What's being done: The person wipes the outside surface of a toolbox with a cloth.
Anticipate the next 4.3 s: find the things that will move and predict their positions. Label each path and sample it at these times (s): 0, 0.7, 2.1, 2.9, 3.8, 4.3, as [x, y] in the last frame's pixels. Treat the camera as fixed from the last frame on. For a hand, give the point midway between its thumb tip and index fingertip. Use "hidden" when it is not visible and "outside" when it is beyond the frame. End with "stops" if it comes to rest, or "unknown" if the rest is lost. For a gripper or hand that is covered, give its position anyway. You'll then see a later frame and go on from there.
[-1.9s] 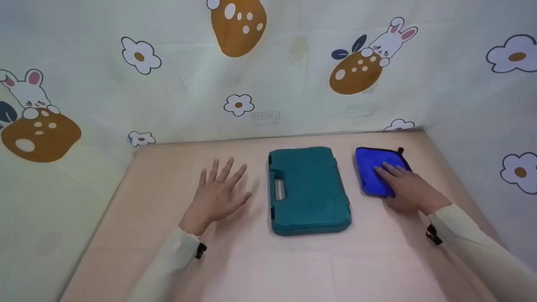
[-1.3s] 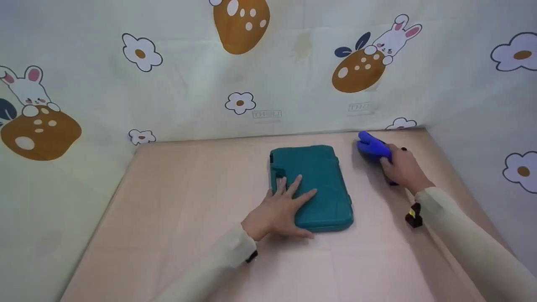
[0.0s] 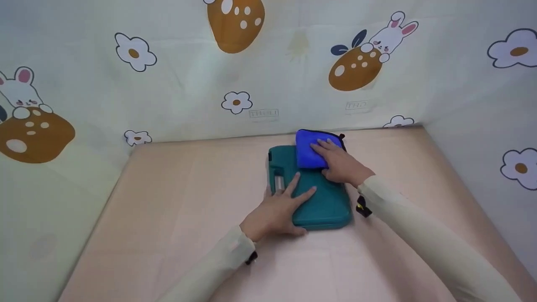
blue cloth with black trim: [319, 149] [314, 150] [288, 152] [288, 152] [294, 151] [302, 149]
right hand: [313, 160] [307, 159] [280, 161] [282, 161] [289, 160] [298, 158]

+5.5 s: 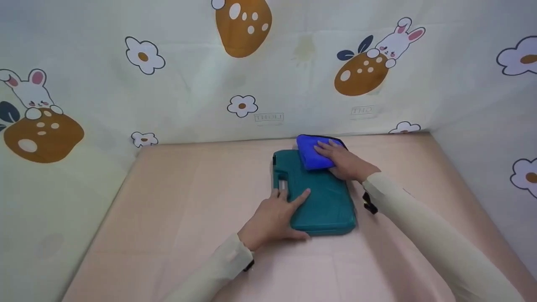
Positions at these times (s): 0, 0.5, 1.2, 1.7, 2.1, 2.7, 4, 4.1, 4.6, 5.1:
blue cloth with black trim: [321, 152] [321, 153] [321, 154] [322, 154] [322, 153] [323, 157] [304, 163] [299, 164] [297, 163] [297, 158]
right hand: [317, 160] [318, 160] [319, 161] [318, 161] [318, 162] [318, 166] [299, 174] [296, 174] [293, 173] [293, 169]

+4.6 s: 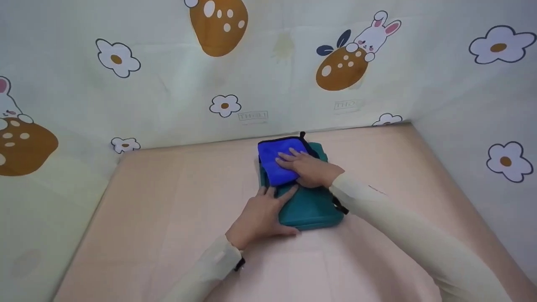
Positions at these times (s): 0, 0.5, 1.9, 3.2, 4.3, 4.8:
blue cloth with black trim: [284, 160] [283, 156] [272, 163] [271, 171] [291, 154] [291, 154]
left hand: [296, 211] [294, 205] [285, 211] [279, 213] [280, 208] [280, 208]
right hand: [280, 171] [279, 167] [268, 177] [270, 188] [291, 164] [290, 164]

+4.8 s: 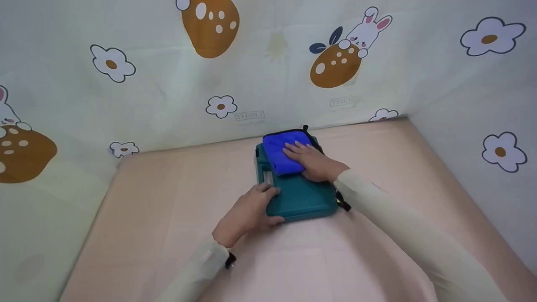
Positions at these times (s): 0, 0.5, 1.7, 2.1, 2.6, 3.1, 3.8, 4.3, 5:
blue cloth with black trim: [289, 152] [289, 154] [290, 167] [292, 166] [299, 155] [303, 149] [303, 152] [305, 160] [306, 166]
right hand: [287, 162] [288, 165] [293, 178] [295, 177] [301, 166] [304, 160] [304, 162] [307, 171] [309, 178]

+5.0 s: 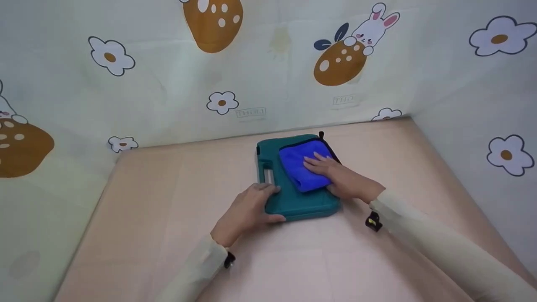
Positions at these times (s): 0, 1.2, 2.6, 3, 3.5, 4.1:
blue cloth with black trim: [308, 165] [309, 174] hidden [293, 193] [286, 193] [283, 192]
left hand: [280, 205] [277, 203] [275, 201] [272, 202] [272, 198] [270, 194]

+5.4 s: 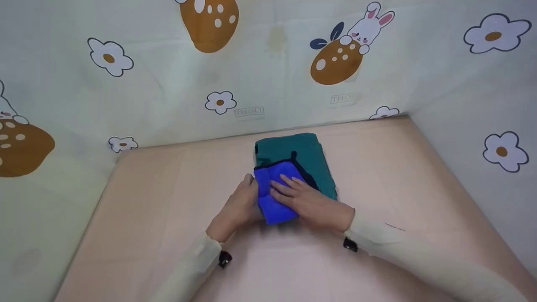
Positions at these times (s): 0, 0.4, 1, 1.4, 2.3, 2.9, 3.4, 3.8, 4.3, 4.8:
blue cloth with black trim: [282, 190] [287, 193] [298, 195] [308, 193] [323, 185] [316, 168] [309, 152] [305, 142] [301, 136] [296, 134]
left hand: [270, 196] [269, 201] [270, 202] [270, 202] [270, 204] [283, 198] [296, 198] stops
right hand: [276, 204] [287, 205] [303, 206] [311, 205] [323, 195] [323, 176] [315, 160] [304, 153] [299, 145] [297, 138]

